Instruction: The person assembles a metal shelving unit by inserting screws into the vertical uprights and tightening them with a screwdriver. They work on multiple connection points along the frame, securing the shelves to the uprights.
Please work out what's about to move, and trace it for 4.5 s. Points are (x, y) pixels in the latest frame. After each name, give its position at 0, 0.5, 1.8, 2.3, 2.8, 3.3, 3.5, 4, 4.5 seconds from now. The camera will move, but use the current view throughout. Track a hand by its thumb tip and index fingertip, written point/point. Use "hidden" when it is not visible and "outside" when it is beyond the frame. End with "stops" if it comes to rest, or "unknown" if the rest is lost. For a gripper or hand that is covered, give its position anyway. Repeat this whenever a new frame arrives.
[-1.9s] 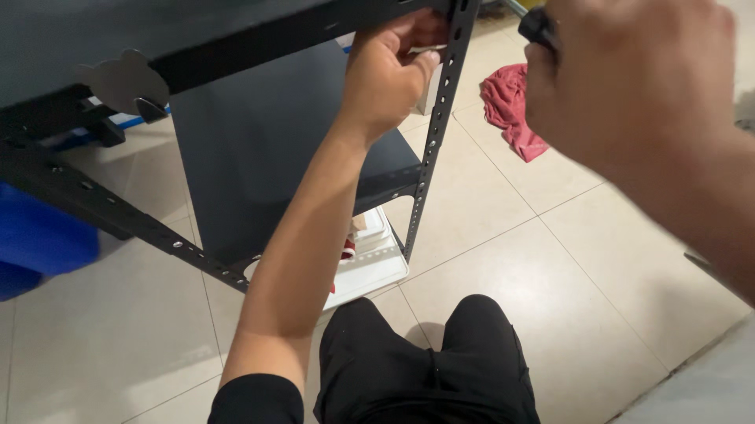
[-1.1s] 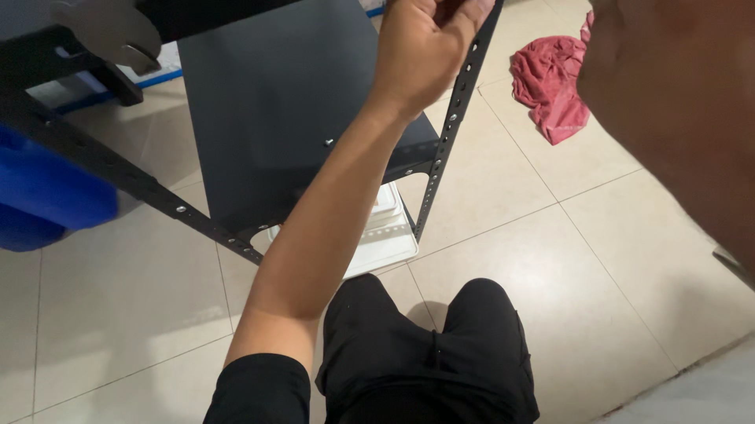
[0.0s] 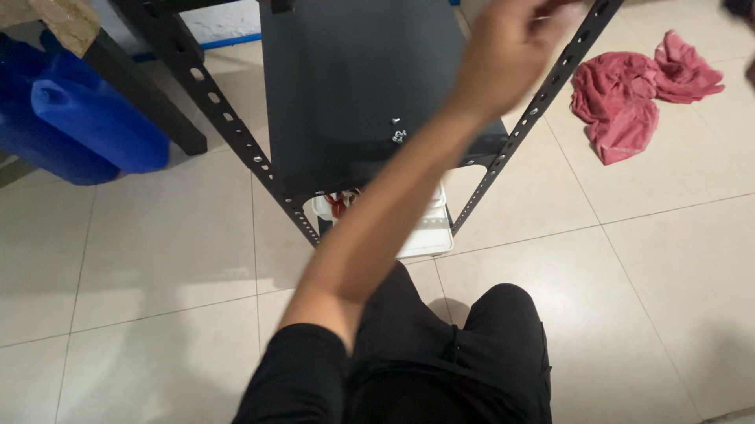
black-handled screwdriver: hidden (653, 242) (438, 160) (663, 56) outside outside outside outside outside
small silver screw: hidden hidden (419, 143) (594, 16) hidden hidden hidden hidden hidden
left hand: (567, 4)/outside (367, 133)/(379, 123) (404, 144)/(415, 139) (384, 134)/(386, 124) (415, 90)/(415, 89) outside outside outside outside
right hand: (663, 182)/(672, 172) (566, 221)/(565, 205) (413, 149)/(418, 140) (585, 32)/(599, 27) outside outside outside outside outside

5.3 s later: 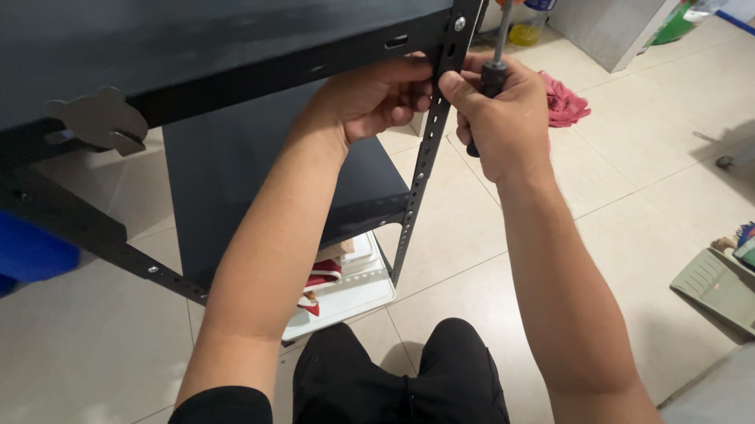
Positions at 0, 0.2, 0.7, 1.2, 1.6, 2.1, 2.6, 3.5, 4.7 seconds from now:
black-handled screwdriver: (493, 78) (493, 73) (489, 74) (490, 73) (492, 70) (498, 74) (500, 74) (503, 80) (480, 70)
left hand: (428, 66)/(433, 73) (428, 67)/(428, 76) (426, 60)/(425, 77) (421, 67)/(423, 77) (427, 63)/(430, 79) (429, 65)/(430, 75) (424, 69)/(425, 77) (382, 156)/(402, 165) (390, 156)/(398, 154)
right hand: (448, 75)/(454, 63) (448, 74)/(452, 62) (441, 73)/(448, 62) (442, 74)/(449, 63) (445, 75)/(453, 66) (451, 78)/(456, 66) (448, 78)/(467, 73) (449, 79)/(481, 86) (448, 96)/(448, 45)

